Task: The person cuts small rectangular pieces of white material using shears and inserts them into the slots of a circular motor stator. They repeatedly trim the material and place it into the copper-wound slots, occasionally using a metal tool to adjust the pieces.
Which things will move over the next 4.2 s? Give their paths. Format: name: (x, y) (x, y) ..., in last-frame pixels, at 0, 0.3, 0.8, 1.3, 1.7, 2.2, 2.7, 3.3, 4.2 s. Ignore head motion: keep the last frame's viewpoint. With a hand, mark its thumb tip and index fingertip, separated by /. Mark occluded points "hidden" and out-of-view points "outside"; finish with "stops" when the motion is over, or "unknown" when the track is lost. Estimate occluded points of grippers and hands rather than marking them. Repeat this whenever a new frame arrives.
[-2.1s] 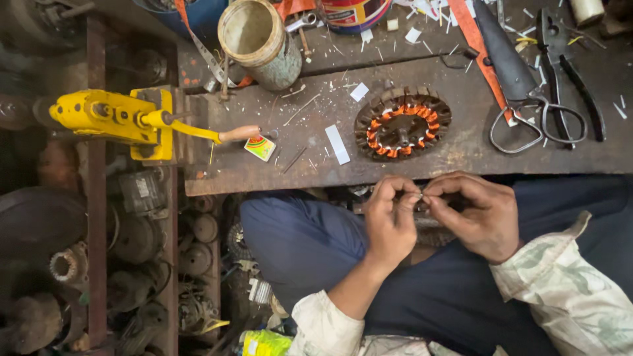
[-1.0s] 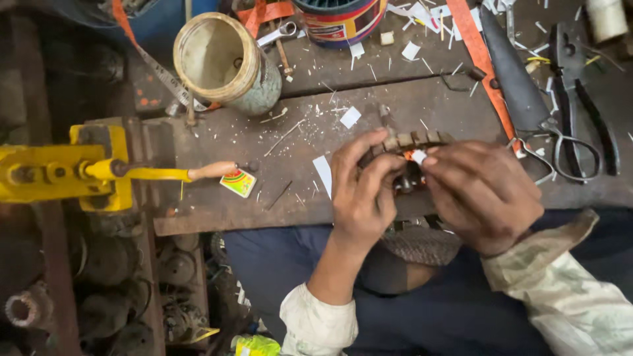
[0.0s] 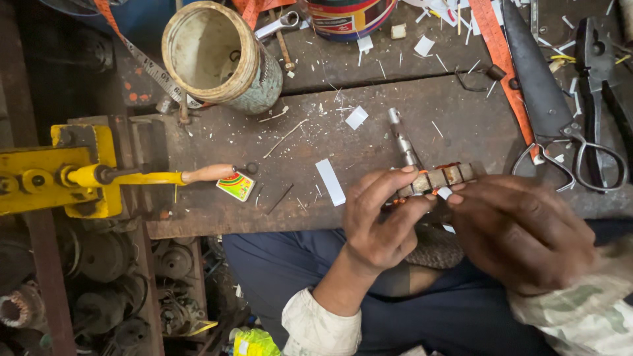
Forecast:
circular copper-wound motor stator: (431, 182) (436, 185) (437, 188) (432, 191) (438, 192) (435, 198) (427, 227) (424, 235) (428, 208)
small white insulation piece: (444, 193) (445, 197) (450, 197) (439, 203) (439, 206) (437, 210) hidden hidden hidden
left hand: (417, 204)/(426, 195) (426, 204)/(428, 199) (419, 214)/(427, 195) (437, 214)/(412, 183) (435, 210)/(416, 185) (435, 208)/(415, 193) (436, 248)/(412, 225) (433, 279)/(437, 247) (436, 236)/(440, 199)
right hand: (461, 209)/(464, 199) (463, 204)/(463, 203) (470, 217)/(458, 199) (454, 214)/(476, 165) (449, 215)/(459, 169) (445, 213)/(457, 179) (442, 245)/(460, 214) (439, 247)/(456, 234) (440, 225)/(451, 229)

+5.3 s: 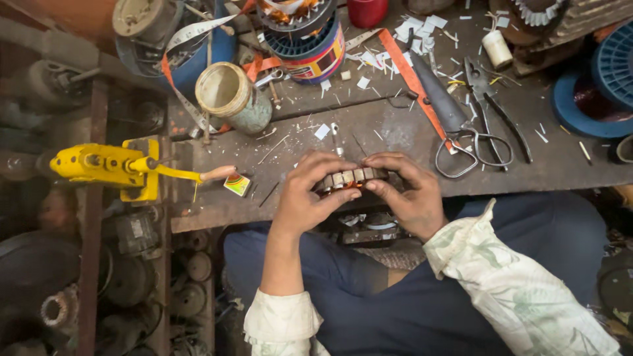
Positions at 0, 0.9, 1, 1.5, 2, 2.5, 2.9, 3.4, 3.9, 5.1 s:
circular copper-wound motor stator: (348, 180) (338, 172) (338, 168) (343, 160) (345, 160) (339, 168) stops
large metal shears: (453, 119) (453, 119) (453, 119) (453, 119) (453, 119) (451, 119) (470, 129) (352, 245) (340, 232) (343, 236)
long white insulation strip: (287, 168) (287, 168) (287, 168) (287, 168) (287, 168) (287, 168) (296, 187) (281, 172) (300, 179) (308, 194)
left hand: (357, 195)/(350, 165) (341, 182)/(341, 155) (340, 180)/(338, 152) (337, 161)/(330, 150) (334, 158)/(333, 148) (301, 191)/(282, 177) (318, 216)/(312, 201) (273, 193)/(266, 185) (287, 194)/(284, 189) (289, 196)/(286, 191)
right hand: (369, 186)/(372, 164) (343, 186)/(355, 173) (345, 184)/(354, 173) (354, 167)/(354, 153) (353, 165)/(351, 149) (458, 159)/(469, 135) (464, 169)/(496, 129) (362, 291)/(355, 255) (340, 278)/(337, 245) (349, 275)/(346, 244)

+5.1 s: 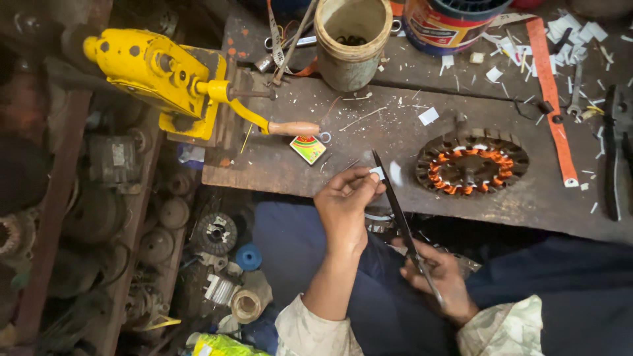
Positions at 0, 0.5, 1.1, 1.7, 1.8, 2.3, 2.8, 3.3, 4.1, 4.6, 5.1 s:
circular copper-wound motor stator: (471, 164) (471, 164) (471, 164) (471, 164) (471, 164) (471, 164) (471, 164) (471, 164) (471, 164) (471, 164) (483, 174)
large metal shears: (407, 235) (603, 189) (575, 157) stops
small white insulation piece: (377, 173) (365, 174) (429, 224) (472, 260) (475, 257) (465, 253) (462, 253) (469, 265) (463, 256) (469, 258) (549, 159)
left hand: (372, 177)/(368, 170) (363, 177)/(361, 165) (420, 233)/(410, 214) (462, 258)/(459, 249) (459, 255)/(458, 247) (455, 251)/(452, 244) (460, 253)/(455, 248) (453, 256)/(451, 245) (449, 252)/(450, 246) (459, 251)/(455, 250) (495, 175)/(488, 136)
right hand: (405, 279)/(399, 242) (557, 231)/(609, 225) (531, 228)/(549, 213) (483, 268)/(494, 262) (483, 270)/(495, 266) (483, 264)/(487, 252) (478, 265)/(482, 255) (484, 276)/(492, 266) (483, 283)/(486, 265) (482, 265)/(490, 257) (557, 169)/(572, 160)

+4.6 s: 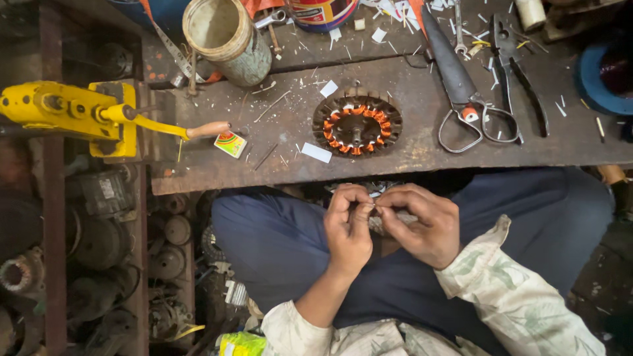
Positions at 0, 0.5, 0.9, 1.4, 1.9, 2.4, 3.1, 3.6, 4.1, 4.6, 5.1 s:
circular copper-wound motor stator: (357, 124) (365, 127) (368, 139) (367, 149) (368, 152) (373, 151) (377, 150) (377, 151) (376, 152) (377, 151) (364, 148)
small white insulation piece: (375, 205) (397, 99) (381, 132) (377, 149) (378, 145) (381, 147) (383, 149) (380, 145) (380, 145) (372, 142) (363, 140)
left hand: (369, 202)/(366, 202) (360, 125)/(339, 92) (374, 143)/(358, 116) (366, 151)/(354, 130) (375, 153)/(362, 131) (377, 153)/(365, 131) (376, 151)/(368, 149) (378, 153)/(371, 153) (379, 155)/(371, 154) (378, 155)/(366, 159) (368, 151)/(332, 118)
right hand: (384, 208)/(385, 199) (405, 105)/(413, 94) (386, 137)/(386, 128) (384, 162)/(383, 147) (383, 152)/(383, 143) (397, 160)/(386, 146) (395, 156)/(393, 147) (392, 152)/(385, 143) (392, 151)/(387, 142) (387, 152)/(381, 143) (378, 154)/(382, 120)

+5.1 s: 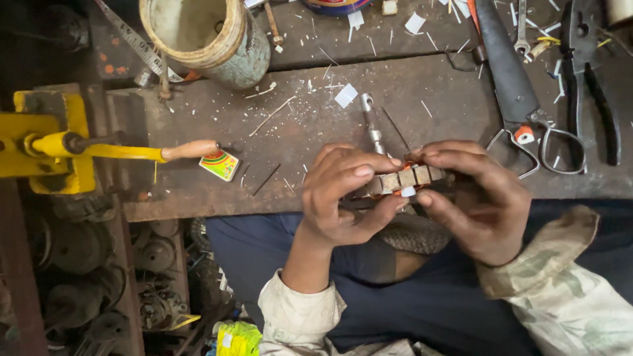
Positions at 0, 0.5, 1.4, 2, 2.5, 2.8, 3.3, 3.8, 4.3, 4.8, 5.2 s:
circular copper-wound motor stator: (398, 181) (397, 190) (404, 215) (406, 213) (400, 221) (403, 220) (402, 218) (403, 218) (400, 214) (397, 182) (395, 153)
left hand: (408, 197)/(368, 166) (410, 199)/(369, 180) (408, 256)/(415, 221) (413, 252)/(417, 234) (415, 286)/(411, 221) (407, 260)/(408, 218) (398, 246)/(397, 231) (400, 243)/(402, 224) (395, 234)/(401, 193) (394, 198)/(406, 161) (397, 156)/(400, 113)
right hand: (419, 197)/(430, 154) (417, 204)/(434, 171) (429, 253)/(448, 224) (425, 248)/(444, 221) (415, 250)/(439, 232) (411, 250)/(436, 230) (408, 247)/(430, 232) (408, 248)/(429, 234) (402, 237)/(431, 203) (396, 194)/(419, 184) (403, 151)/(417, 135)

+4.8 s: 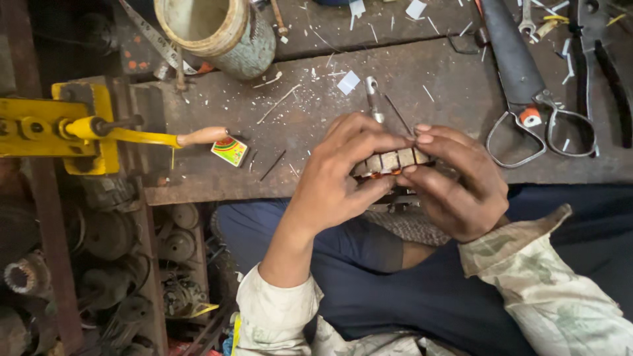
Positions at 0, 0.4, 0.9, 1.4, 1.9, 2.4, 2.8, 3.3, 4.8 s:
circular copper-wound motor stator: (391, 163) (388, 134) (399, 142) stops
large metal shears: (524, 86) (524, 86) (535, 86) (541, 93) (538, 222) (520, 210) (516, 205) (517, 201) (522, 114)
long white insulation strip: (334, 160) (334, 160) (334, 160) (346, 190) (446, 171) (583, 144) (570, 131) (564, 126) (589, 67)
left hand: (390, 181)/(400, 142) (394, 139)/(395, 97) (356, 177)/(326, 145) (346, 194)/(336, 181) (424, 190)/(428, 169) (541, 147)/(538, 121) (529, 136)/(524, 113) (526, 131)/(519, 112) (426, 217)/(426, 204)
right hand: (392, 176)/(411, 164) (398, 134)/(410, 117) (535, 136)/(561, 107) (543, 149)/(606, 85) (543, 284)/(499, 213) (475, 260)/(484, 206) (476, 256)/(484, 204) (475, 249)/(483, 202) (497, 187)/(515, 164)

